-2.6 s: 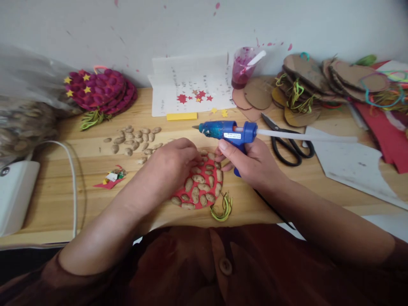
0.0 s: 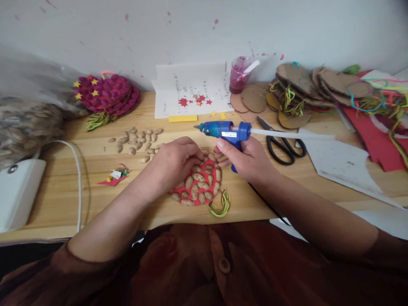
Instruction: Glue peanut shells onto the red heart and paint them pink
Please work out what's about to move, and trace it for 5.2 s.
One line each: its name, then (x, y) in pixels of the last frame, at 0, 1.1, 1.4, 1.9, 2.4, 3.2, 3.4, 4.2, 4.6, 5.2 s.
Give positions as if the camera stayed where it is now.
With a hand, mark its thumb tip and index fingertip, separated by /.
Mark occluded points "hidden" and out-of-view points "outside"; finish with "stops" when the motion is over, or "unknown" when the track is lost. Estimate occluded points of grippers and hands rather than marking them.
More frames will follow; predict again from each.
blue hot glue gun: (226, 132) (224, 133) (224, 133) (225, 130) (231, 125) (233, 124) (234, 123) (247, 121) (245, 133) (244, 133)
peanut shell: hidden hidden hidden hidden hidden hidden hidden (193, 131) (186, 126) (186, 127)
left hand: (198, 157)/(202, 161) (198, 158)/(201, 164) (199, 158)/(200, 164) (195, 158)/(200, 164) (191, 152)/(196, 155) (207, 158)/(211, 161) (206, 158)/(210, 161) (196, 136)/(190, 137) (189, 128)/(186, 132) (188, 129)/(187, 132)
right hand: (214, 141)/(215, 147) (212, 143)/(214, 148) (213, 142)/(214, 149) (212, 137)/(216, 145) (217, 131)/(219, 144) (220, 130)/(220, 143) (220, 129)/(221, 143) (234, 130)/(227, 142) (233, 145)/(229, 162) (231, 146)/(229, 164)

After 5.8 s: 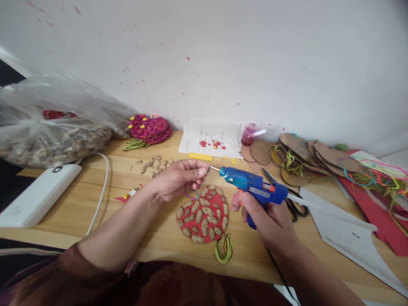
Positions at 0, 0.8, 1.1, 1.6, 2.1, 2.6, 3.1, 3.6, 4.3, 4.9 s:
right hand: (241, 193)/(236, 204) (241, 192)/(236, 203) (241, 192)/(236, 203) (240, 196)/(237, 209) (239, 196)/(236, 211) (239, 196)/(237, 212) (239, 196)/(236, 210) stops

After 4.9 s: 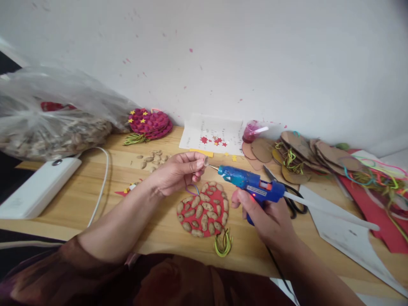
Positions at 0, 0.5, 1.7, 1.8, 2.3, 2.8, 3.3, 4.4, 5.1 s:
blue hot glue gun: (251, 183) (244, 174) (239, 174) stops
left hand: (210, 165)/(203, 166) (216, 191)/(218, 194) (218, 195)/(219, 198) (217, 195)/(220, 199) (212, 193)/(217, 195) (214, 193)/(217, 195) (215, 193)/(217, 196) (212, 188)/(218, 190) (211, 191)/(216, 195)
right hand: (239, 191)/(237, 204) (236, 178)/(233, 188) (232, 176)/(225, 184) (232, 176)/(225, 184) (231, 175)/(228, 184) (231, 176)/(227, 185) stops

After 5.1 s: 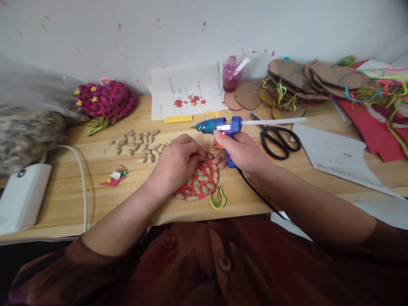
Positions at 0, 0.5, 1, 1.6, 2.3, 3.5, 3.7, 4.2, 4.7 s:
blue hot glue gun: (221, 127) (221, 127) (220, 126) (229, 119) (238, 126) stops
peanut shell: hidden hidden hidden (202, 149) (177, 123) (180, 125) stops
left hand: (197, 155)/(203, 158) (197, 153)/(202, 155) (202, 160)/(207, 164) (199, 149)/(197, 149) (178, 125)/(179, 129) stops
right hand: (209, 131)/(214, 143) (208, 129)/(213, 142) (209, 129)/(213, 142) (219, 123)/(217, 139) (227, 141)/(222, 158) (225, 140)/(223, 156) (224, 139)/(222, 155) (224, 141)/(223, 158) (225, 139)/(225, 156)

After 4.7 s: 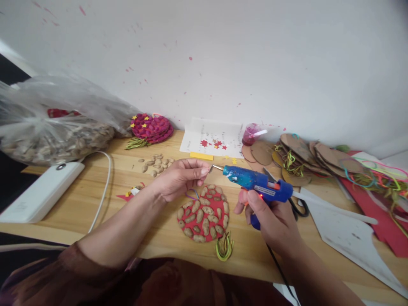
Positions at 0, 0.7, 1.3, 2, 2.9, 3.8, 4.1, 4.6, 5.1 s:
blue hot glue gun: (258, 183) (257, 183) (256, 185) (253, 187) (252, 186) (240, 178) stops
left hand: (212, 171)/(207, 171) (211, 170)/(207, 170) (207, 168)/(206, 167) (208, 168)/(206, 168) (207, 167)/(206, 165) (217, 203)/(219, 209) stops
right hand: (246, 191)/(241, 204) (245, 191)/(239, 203) (245, 193)/(239, 203) (243, 194)/(238, 211) (241, 193)/(238, 207) (232, 180)/(230, 192) (229, 181)/(230, 195) stops

